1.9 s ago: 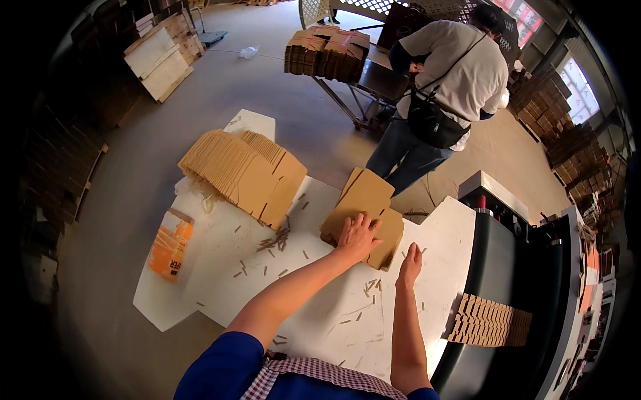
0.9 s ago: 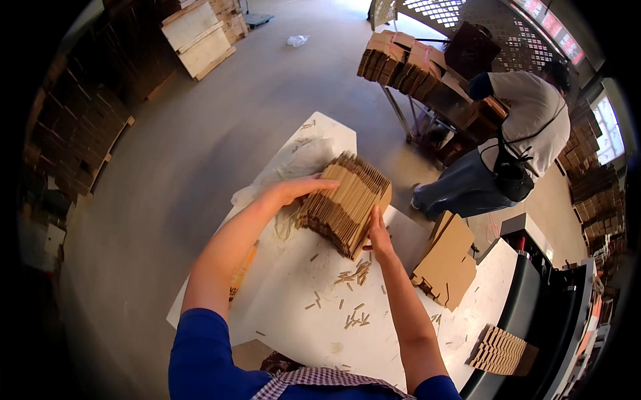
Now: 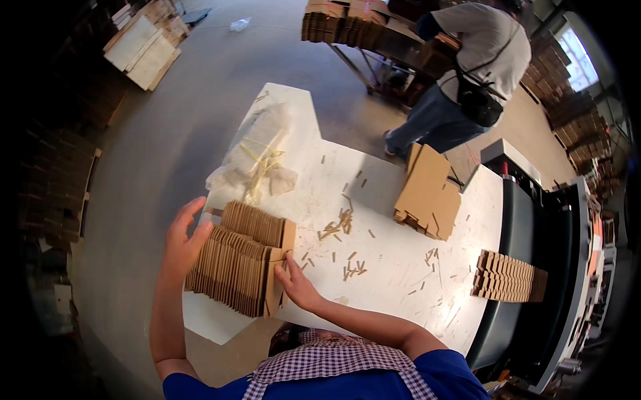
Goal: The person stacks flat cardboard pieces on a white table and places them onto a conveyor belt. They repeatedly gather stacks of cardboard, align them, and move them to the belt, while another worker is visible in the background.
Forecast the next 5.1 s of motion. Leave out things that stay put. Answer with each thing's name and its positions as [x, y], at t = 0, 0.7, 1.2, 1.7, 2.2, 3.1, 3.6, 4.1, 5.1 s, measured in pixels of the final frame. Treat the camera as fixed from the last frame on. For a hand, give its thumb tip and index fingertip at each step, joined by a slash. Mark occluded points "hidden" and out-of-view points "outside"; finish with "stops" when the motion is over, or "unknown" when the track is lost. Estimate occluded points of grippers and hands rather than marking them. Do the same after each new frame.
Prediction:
smaller stack of flat cardboard blanks: [429, 192] [429, 192] [421, 193] [399, 176] [392, 173] [406, 174] [387, 176] stops
clear plastic bag with yellow ties: [255, 158] [255, 158] [255, 158] [255, 158] [255, 158] [362, 166] [360, 217] stops
left hand: [214, 228]/[204, 202] [283, 277]/[286, 257] [437, 213]/[434, 193] [387, 157]/[373, 157] [376, 172]/[370, 159] [368, 178]/[344, 153] [378, 160]/[360, 143] [427, 231]/[428, 226] [483, 272]/[476, 261]
right hand: [277, 269]/[289, 255] [336, 278]/[336, 264] [447, 217]/[440, 226] [431, 176]/[415, 178] [388, 175]/[424, 155] [386, 175]/[420, 157] [392, 199]/[402, 191] [420, 242]/[418, 236] [514, 303]/[516, 303]

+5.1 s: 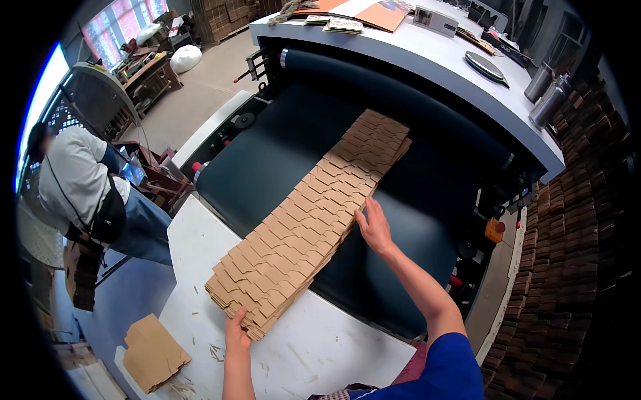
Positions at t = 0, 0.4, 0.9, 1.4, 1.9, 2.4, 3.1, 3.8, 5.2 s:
batch of overlapping cardboard blanks: [298, 232] [317, 212] [311, 222] [276, 305] [243, 340] [277, 375] [291, 371] [168, 341] hidden
left hand: [243, 309]/[241, 297] [283, 269]/[278, 259] [283, 269]/[278, 258] [240, 369]/[237, 355] [257, 369]/[242, 353] outside/[228, 386] [221, 383]/[218, 374] [147, 352]/[157, 341] [236, 396]/[223, 387]
right hand: [358, 218]/[367, 205] [344, 178]/[361, 168] [345, 179]/[356, 173] [311, 233]/[324, 221] [238, 295]/[247, 279] [289, 358]/[288, 344] [323, 373]/[318, 374] [161, 328]/[179, 326] [291, 362]/[297, 351]

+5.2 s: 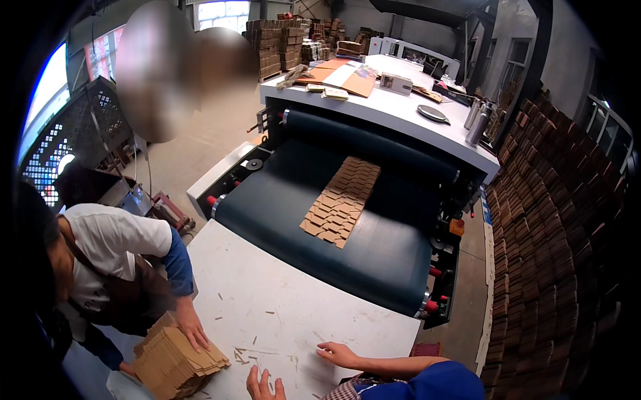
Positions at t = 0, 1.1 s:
left hand: [278, 380]/[265, 371] outside
right hand: [317, 352]/[319, 346] [300, 364]/[300, 363]

